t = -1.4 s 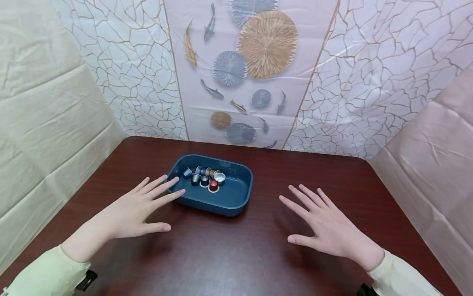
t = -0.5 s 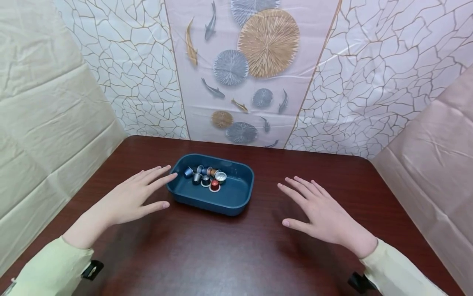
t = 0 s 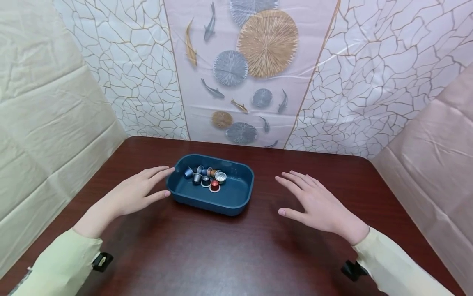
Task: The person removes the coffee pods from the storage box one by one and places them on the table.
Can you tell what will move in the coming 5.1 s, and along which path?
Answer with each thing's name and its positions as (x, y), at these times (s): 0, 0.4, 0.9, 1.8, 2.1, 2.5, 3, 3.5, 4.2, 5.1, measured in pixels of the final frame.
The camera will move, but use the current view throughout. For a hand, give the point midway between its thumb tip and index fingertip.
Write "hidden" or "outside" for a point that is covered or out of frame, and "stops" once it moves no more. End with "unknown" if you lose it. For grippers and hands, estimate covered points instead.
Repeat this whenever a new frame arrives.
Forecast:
dark teal storage box: (211, 184) (211, 184) (211, 184) (211, 184) (211, 185) (210, 186) (211, 188) (210, 192) (210, 199) (204, 206)
left hand: (178, 181) (175, 174) (176, 171) (176, 177) (175, 178) (175, 181) (175, 186) (173, 192) (171, 200) (165, 205)

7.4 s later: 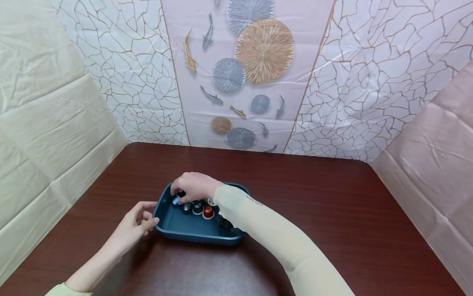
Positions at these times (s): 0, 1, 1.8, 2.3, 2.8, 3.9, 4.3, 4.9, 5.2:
blue coffee pod: (177, 200) (177, 200) (174, 195) (182, 191) (196, 185) (222, 182) (234, 181) (253, 182) (259, 184)
right hand: (180, 200) (182, 202) (180, 198) (188, 194) (201, 186) (224, 182) (234, 184) (253, 182) (260, 184)

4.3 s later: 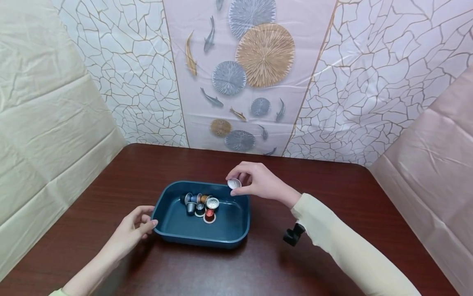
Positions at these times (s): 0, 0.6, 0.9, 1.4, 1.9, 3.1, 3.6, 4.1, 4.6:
blue coffee pod: (234, 184) (253, 185) (259, 187) (265, 193) (266, 197) stops
right hand: (234, 186) (253, 184) (260, 186) (265, 192) (266, 197) (263, 195) (263, 191) (264, 182) (257, 178)

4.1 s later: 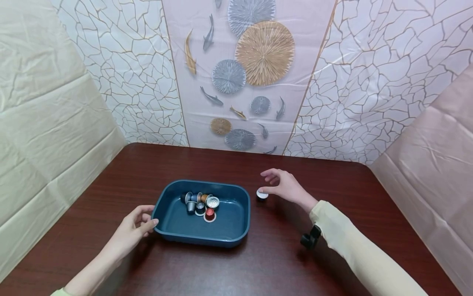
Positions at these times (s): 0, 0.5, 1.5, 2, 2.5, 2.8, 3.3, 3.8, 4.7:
right hand: (264, 181) (257, 177) (229, 188) (211, 200) (207, 205) (210, 213) (212, 216) (212, 215) (209, 211)

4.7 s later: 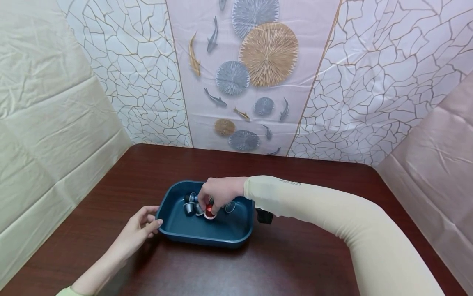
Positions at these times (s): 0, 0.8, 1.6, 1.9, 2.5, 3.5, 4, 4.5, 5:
red coffee pod: (210, 211) (211, 197) (224, 193) (227, 190) (234, 190) (252, 187) (266, 188) (277, 190) (283, 194)
right hand: (212, 212) (215, 196) (227, 192) (229, 188) (236, 189) (254, 187) (267, 188) (279, 191) (284, 193)

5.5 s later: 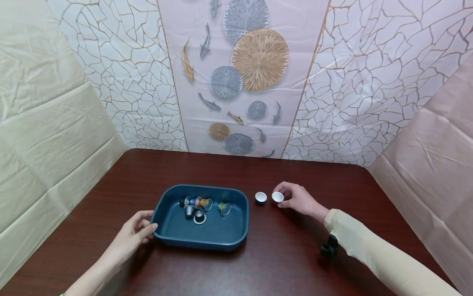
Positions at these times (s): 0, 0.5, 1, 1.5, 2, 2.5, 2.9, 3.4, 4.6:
right hand: (280, 199) (279, 201) (279, 201) (279, 200) (278, 198) (274, 190) (261, 186) (245, 186) (223, 207)

